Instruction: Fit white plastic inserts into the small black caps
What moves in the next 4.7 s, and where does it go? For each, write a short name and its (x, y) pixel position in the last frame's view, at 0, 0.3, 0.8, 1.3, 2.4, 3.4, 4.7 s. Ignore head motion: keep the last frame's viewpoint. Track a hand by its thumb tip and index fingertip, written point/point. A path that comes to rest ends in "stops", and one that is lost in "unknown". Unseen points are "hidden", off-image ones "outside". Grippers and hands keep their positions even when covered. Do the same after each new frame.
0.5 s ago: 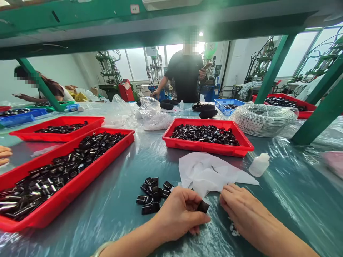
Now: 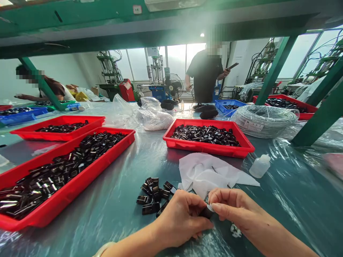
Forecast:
small black cap: (207, 212) (207, 212) (205, 214) (205, 214) (220, 154) hidden hidden
small black cap: hidden hidden hidden hidden hidden (177, 190) (205, 200)
left hand: (216, 227)/(210, 225) (215, 226)/(212, 226) (212, 227)/(208, 232) (214, 228)/(213, 229) (211, 203)/(202, 189) (171, 191)/(171, 191) (203, 184)/(200, 210)
right hand: (211, 204)/(215, 212) (209, 204)/(209, 208) (210, 211)/(210, 212) (209, 209)/(209, 210) (227, 164)/(227, 160) (214, 188)/(208, 183) (201, 213)/(206, 232)

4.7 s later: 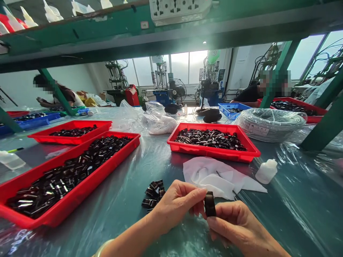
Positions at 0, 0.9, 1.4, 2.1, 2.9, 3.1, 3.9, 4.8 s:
small black cap: (210, 204) (205, 199) (206, 199) (215, 214) (217, 217) (217, 217) (217, 221) (217, 221)
small translucent glue bottle: (266, 172) (266, 172) (260, 167) (231, 191) (233, 195) stops
left hand: (208, 188)/(206, 215) (208, 188)/(209, 207) (211, 195)/(211, 204) (222, 215)/(221, 221) (223, 221)/(220, 228) (223, 221)/(220, 227) (222, 221)/(222, 229) (222, 224)/(221, 227)
right hand: (207, 218)/(212, 238) (264, 163)/(285, 145) (253, 168)/(255, 166) (245, 182)/(227, 177) (245, 185)/(225, 185) (244, 185)/(226, 185) (243, 188)/(226, 190) (246, 185)/(227, 187)

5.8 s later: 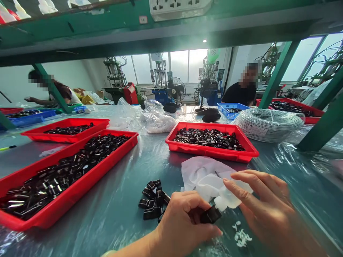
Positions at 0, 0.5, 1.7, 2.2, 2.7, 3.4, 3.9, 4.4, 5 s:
small black cap: (211, 216) (212, 215) (212, 216) (211, 215) (212, 217) (201, 194) (182, 169) (178, 169) (181, 174)
small translucent glue bottle: (229, 196) (231, 199) (231, 197) (232, 197) (233, 199) (261, 170) (258, 174) stops
left hand: (222, 237)/(211, 220) (224, 237)/(212, 219) (224, 239)/(212, 223) (223, 236)/(211, 221) (225, 237)/(212, 220) (212, 198)/(213, 206) (189, 172)/(191, 175) (184, 171)/(186, 177) (189, 177)/(190, 184)
right hand: (247, 189)/(226, 184) (245, 190)/(226, 186) (245, 194)/(227, 186) (248, 190)/(228, 187) (247, 189)/(227, 187) (253, 173)/(258, 174) (246, 172)/(245, 165) (194, 207)/(180, 195) (189, 199)/(178, 195)

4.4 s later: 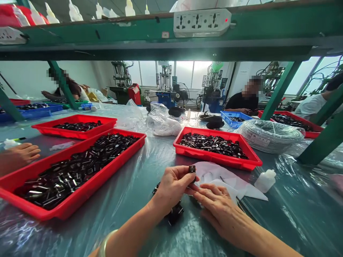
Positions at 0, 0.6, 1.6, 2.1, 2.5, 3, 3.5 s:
small black cap: (192, 171) (195, 176) (219, 208) (218, 208) (218, 207) (217, 208) (217, 204)
white plastic insert: hidden hidden (224, 196) (219, 201) (218, 201) (217, 202) hidden
left hand: (198, 173)/(199, 179) (203, 179)/(203, 186) (229, 221)/(229, 225) (228, 217)/(230, 223) (227, 217)/(226, 224) (225, 219)/(225, 225) (226, 216)/(223, 224)
right hand: (203, 208)/(191, 196) (198, 200)/(187, 196) (227, 199)/(226, 199) (220, 206)/(215, 202) (220, 208)/(215, 201) (219, 209)/(215, 208) (219, 206)/(213, 204)

